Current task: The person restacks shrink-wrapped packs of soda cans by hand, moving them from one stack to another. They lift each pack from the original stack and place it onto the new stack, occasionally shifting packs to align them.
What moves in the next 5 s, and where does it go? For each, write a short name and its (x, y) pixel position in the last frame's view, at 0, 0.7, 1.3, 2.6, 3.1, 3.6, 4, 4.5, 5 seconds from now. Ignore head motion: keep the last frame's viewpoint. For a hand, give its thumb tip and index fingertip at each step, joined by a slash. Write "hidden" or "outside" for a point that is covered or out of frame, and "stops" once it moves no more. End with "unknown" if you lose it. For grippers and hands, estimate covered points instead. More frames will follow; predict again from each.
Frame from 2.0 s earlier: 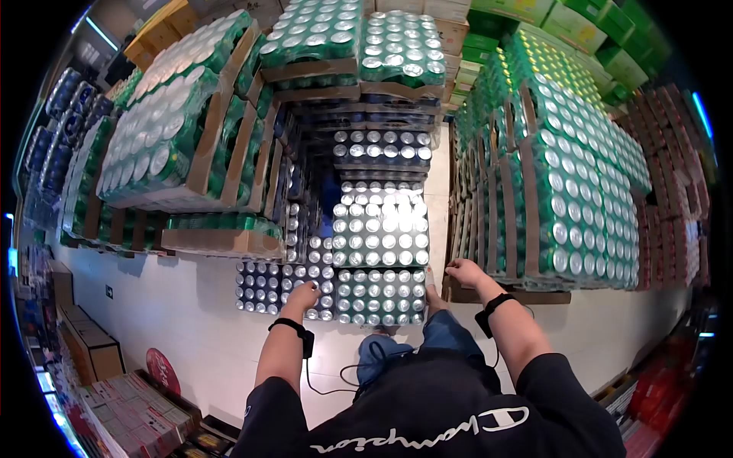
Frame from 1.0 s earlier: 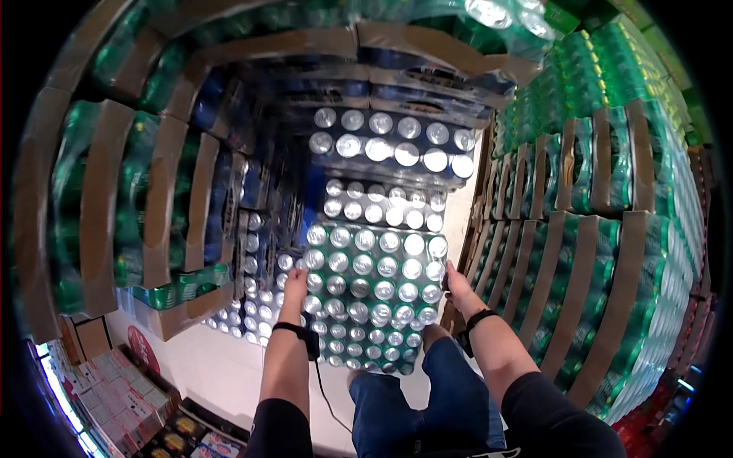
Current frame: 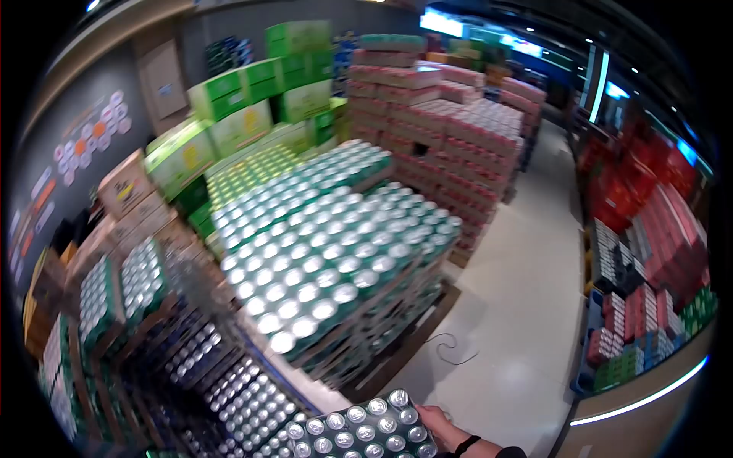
shrink-wrapped pack of green soda cans: (388, 443) (582, 349) (504, 216) (414, 199) (406, 197) (396, 202) stops

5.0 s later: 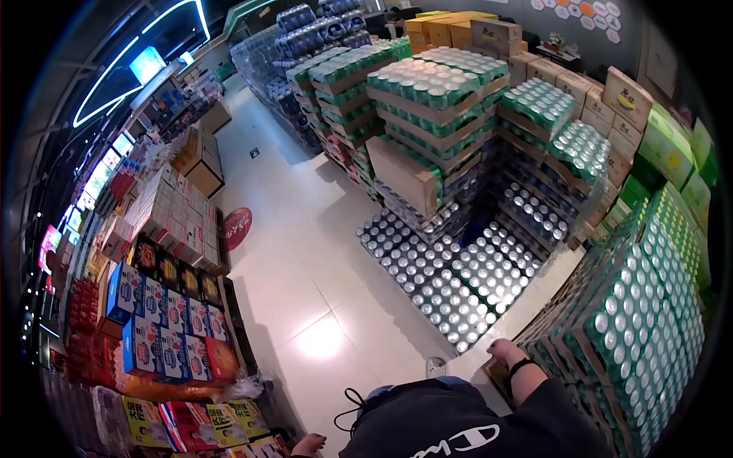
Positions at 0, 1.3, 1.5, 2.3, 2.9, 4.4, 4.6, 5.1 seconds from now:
shrink-wrapped pack of green soda cans: (424, 89) (424, 89) (428, 91) (423, 115) (441, 282) (636, 354) (637, 352) (658, 343)
left hand: (326, 436)/(325, 441) (355, 78)/(356, 77) (369, 68)/(373, 70) (380, 68)/(382, 72) (464, 180)/(454, 187) (647, 291)/(636, 291) (649, 286)/(640, 289) (676, 270)/(669, 271)
right hand: (486, 352)/(489, 347) (456, 90)/(458, 93) (459, 89)/(461, 93) (456, 104)/(453, 114) (399, 377)/(384, 364) (664, 400)/(658, 402) (663, 404)/(656, 406) (669, 401)/(665, 402)

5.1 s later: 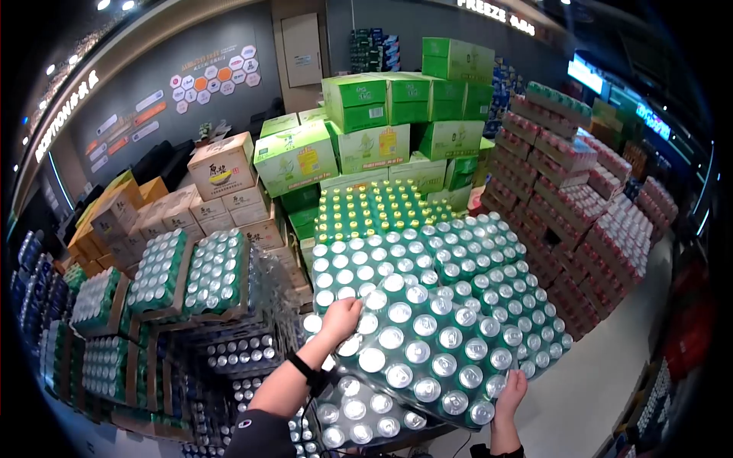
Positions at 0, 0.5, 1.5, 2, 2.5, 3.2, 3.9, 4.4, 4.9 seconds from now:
shrink-wrapped pack of green soda cans: (429, 349) (382, 289) (371, 250) stops
left hand: (359, 301)/(355, 308) (307, 305)/(313, 315) (319, 265)/(306, 249) (318, 272)/(313, 258) (309, 270)/(307, 258) outside outside unknown
right hand: (514, 369)/(509, 376) (442, 265)/(452, 259) (427, 246)/(441, 246) (430, 248)/(443, 246) (431, 257)/(444, 257) outside/(467, 456) outside outside (173, 448)/(179, 447)

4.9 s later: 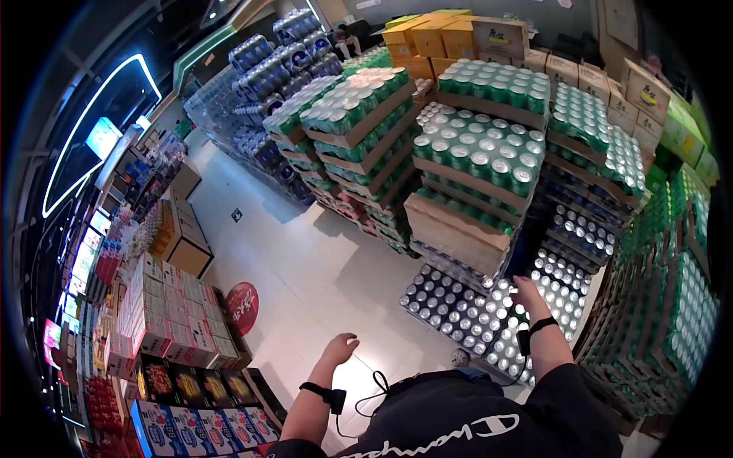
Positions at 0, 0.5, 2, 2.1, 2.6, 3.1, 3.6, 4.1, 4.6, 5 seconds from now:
shrink-wrapped pack of green soda cans: (458, 232) (459, 229) (442, 273) (440, 272) (449, 298) (519, 442) outside hidden hidden hidden
left hand: (358, 342)/(355, 338) (384, 233)/(384, 231) (407, 228)/(403, 237) (406, 227)/(402, 237) (424, 239)/(423, 247) (558, 382)/(550, 381) unknown
right hand: (514, 277)/(514, 278) (505, 224)/(502, 234) (490, 260)/(490, 270) (489, 260)/(488, 272) (500, 326)/(489, 331) outside unknown

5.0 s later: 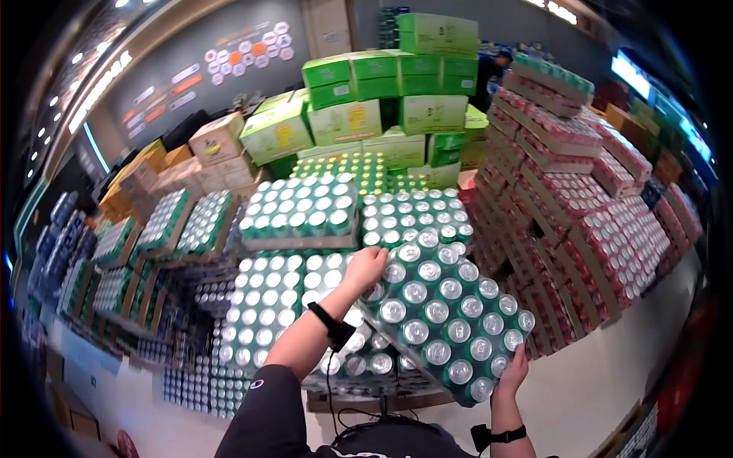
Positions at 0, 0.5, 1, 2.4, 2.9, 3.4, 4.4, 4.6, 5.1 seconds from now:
shrink-wrapped pack of green soda cans: (447, 317) (437, 261) (426, 234) (414, 201) stops
left hand: (385, 254)/(380, 260) (364, 241)/(360, 253) (373, 206)/(366, 213) (392, 223)/(382, 197) (297, 394)/(297, 390) outside outside (109, 453)/(110, 453) (75, 389)/(75, 386)
right hand: (523, 343)/(512, 339) (504, 236)/(501, 242) (492, 218)/(491, 231) (508, 357)/(507, 357) outside (418, 449)/(420, 448) (207, 425)/(215, 424) (177, 415)/(183, 412) (96, 356)/(99, 357)

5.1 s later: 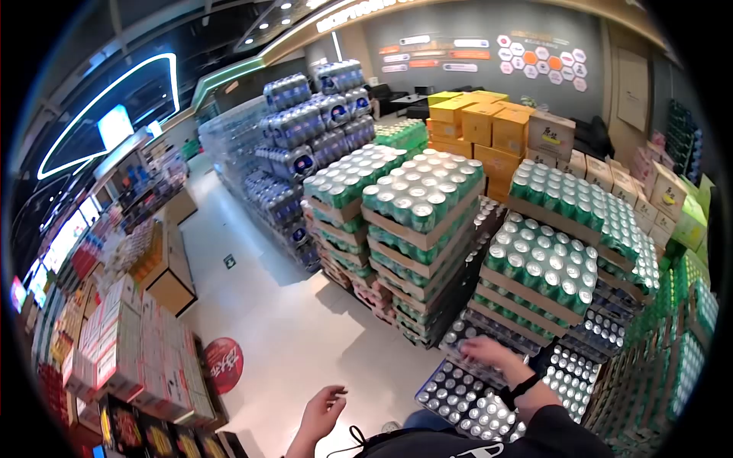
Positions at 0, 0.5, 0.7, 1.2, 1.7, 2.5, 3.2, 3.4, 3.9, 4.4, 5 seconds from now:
shrink-wrapped pack of green soda cans: (424, 192) (424, 192) (422, 194) (422, 195) (425, 200) outside hidden hidden hidden hidden hidden
left hand: (345, 401)/(343, 390) (365, 280)/(368, 268) (378, 239)/(382, 231) (380, 207)/(390, 215) (362, 210)/(367, 213) (444, 404)/(429, 413) unknown
right hand: (464, 349)/(464, 352) (485, 165)/(486, 169) (469, 149)/(473, 154) (451, 151)/(454, 158) (475, 157)/(478, 170) outside unknown

